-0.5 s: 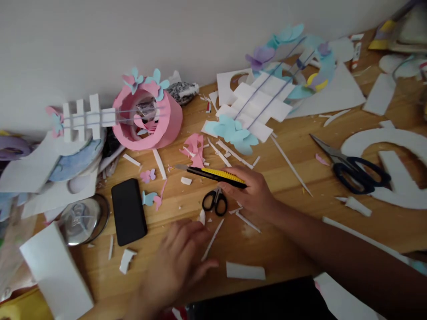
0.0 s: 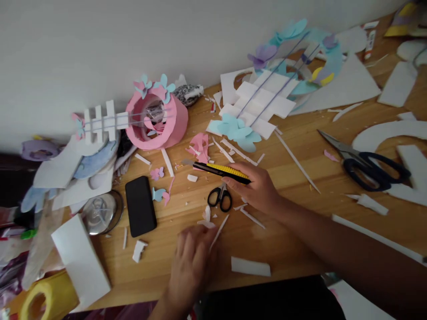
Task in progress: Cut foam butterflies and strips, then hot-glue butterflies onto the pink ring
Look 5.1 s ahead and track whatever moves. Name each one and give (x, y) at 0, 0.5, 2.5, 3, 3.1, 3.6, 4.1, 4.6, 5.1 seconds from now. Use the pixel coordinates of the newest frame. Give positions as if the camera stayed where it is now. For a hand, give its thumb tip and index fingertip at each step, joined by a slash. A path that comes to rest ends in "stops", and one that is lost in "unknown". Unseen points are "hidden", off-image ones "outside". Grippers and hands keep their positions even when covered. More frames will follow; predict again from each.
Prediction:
yellow utility knife: (224, 172) (216, 184) (266, 193) (270, 194) (264, 193) stops
light blue foam butterfly: (158, 194) (161, 194) (192, 199) (192, 199) (192, 199) (189, 204) stops
small pink foam butterfly: (166, 198) (166, 197) hidden hidden hidden (184, 198) (186, 202) (193, 202) (188, 199)
left hand: (214, 242)/(218, 226) (166, 204)/(163, 191) (174, 215)/(181, 206) unknown
right hand: (225, 179)/(223, 169) (221, 194)/(216, 180) (289, 202)/(266, 186) (293, 201)/(265, 191) (287, 201)/(261, 190) (197, 221)/(189, 198) (195, 206)/(186, 206) (198, 204)/(190, 202) (195, 204)/(184, 202)

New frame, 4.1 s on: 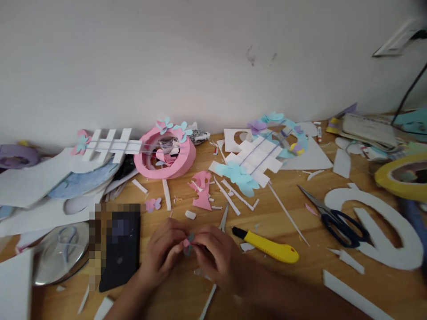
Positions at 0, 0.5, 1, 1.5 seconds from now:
right hand: (200, 248)/(192, 247) (203, 247)/(197, 243) (200, 246)/(191, 242) (202, 269)/(193, 265)

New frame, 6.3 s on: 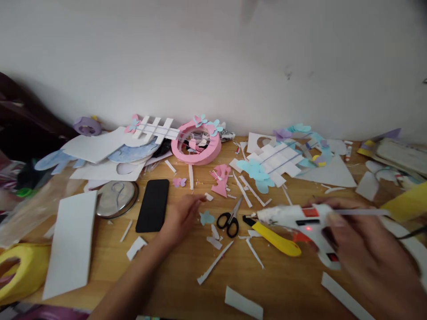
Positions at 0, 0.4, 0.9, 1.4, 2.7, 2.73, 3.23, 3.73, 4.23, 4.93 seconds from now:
light blue foam butterfly: (207, 218) (203, 220) (193, 213) hidden (215, 209) (215, 208) (209, 209) stops
white hot glue gun: (304, 222) (291, 233) (265, 229) (269, 218) (239, 203) (239, 203) (238, 203) (232, 212) stops
left hand: (199, 205)/(206, 199) (193, 240)/(205, 229) (196, 235)/(204, 219) (177, 241)/(184, 224) (202, 220)/(217, 212) (202, 220)/(217, 212) (192, 208)/(204, 198) (204, 216)/(207, 206) (205, 215)/(207, 205) (205, 215)/(205, 208)
right hand: (319, 218)/(313, 210) (285, 240)/(283, 240) (265, 238)/(260, 223) (267, 231)/(273, 241) (235, 213)/(234, 217) (234, 213)/(234, 217) (234, 214)/(233, 219) (230, 224)/(233, 227) stops

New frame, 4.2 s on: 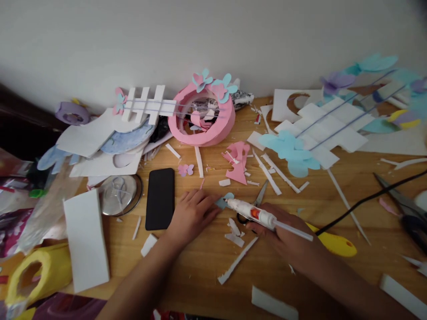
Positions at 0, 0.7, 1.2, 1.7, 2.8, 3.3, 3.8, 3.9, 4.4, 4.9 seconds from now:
small pink foam butterfly: hidden hidden hidden hidden (195, 190) (195, 197) (198, 201) (198, 203) (203, 213) (211, 216)
white hot glue gun: (254, 213) (255, 213) (258, 216) (258, 213) (381, 240) (381, 223) (359, 215) stops
left hand: (219, 209)/(220, 196) (219, 209)/(218, 199) (219, 209)/(217, 199) (218, 209)/(217, 200) (195, 190)/(198, 179) (194, 191)/(200, 176) (205, 202)/(206, 177) (206, 204)/(206, 177) (211, 219)/(210, 180) (208, 216)/(206, 179)
right hand: (253, 221)/(255, 224) (252, 221)/(255, 223) (256, 223)/(254, 224) (256, 222)/(252, 219) (374, 249)/(382, 264) (371, 225)/(369, 246) (338, 260)/(336, 248) (271, 253)/(266, 244) (209, 216)/(202, 215) (226, 215)/(217, 214)

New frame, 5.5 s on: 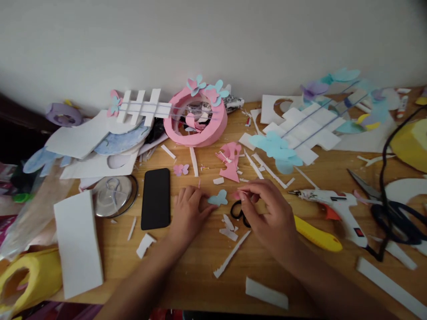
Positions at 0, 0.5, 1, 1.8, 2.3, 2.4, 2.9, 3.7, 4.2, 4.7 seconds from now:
small pink foam butterfly: (239, 194) (239, 195) (224, 210) (221, 207) (219, 206) (219, 207) (218, 207) (218, 205) (218, 202) (218, 201)
left hand: (216, 206)/(209, 198) (213, 210)/(209, 201) (207, 202)/(204, 203) (212, 210)/(217, 207) (212, 210)/(217, 207) (213, 211)/(217, 207) (214, 211)/(218, 207) (215, 208)/(216, 205) (215, 207)/(216, 205) (212, 204)/(217, 202)
right hand: (245, 195)/(240, 194) (243, 195)/(238, 192) (228, 210)/(224, 209) (227, 207)/(224, 206) (228, 208)/(224, 207) (227, 208)/(223, 207) (227, 207)/(225, 206) (228, 212)/(232, 204) (224, 212)/(219, 204) (225, 211)/(220, 208)

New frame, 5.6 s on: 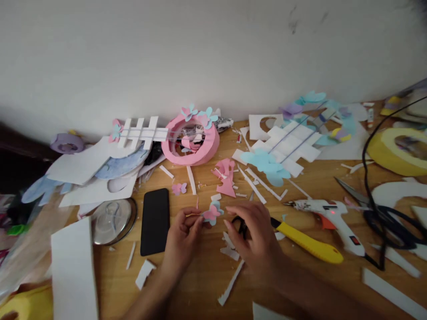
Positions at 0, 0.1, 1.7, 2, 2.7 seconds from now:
light blue foam butterfly: (213, 212) (209, 208) (194, 201) (205, 210) (196, 208)
small pink foam butterfly: (211, 213) (207, 210) (192, 203) (203, 212) (193, 210)
white hot glue gun: (329, 214) (329, 214) hidden hidden (210, 163)
left hand: (203, 217)/(200, 213) (200, 214)/(195, 215) (187, 208)/(187, 208) (194, 214)/(193, 215) (183, 211)/(188, 213)

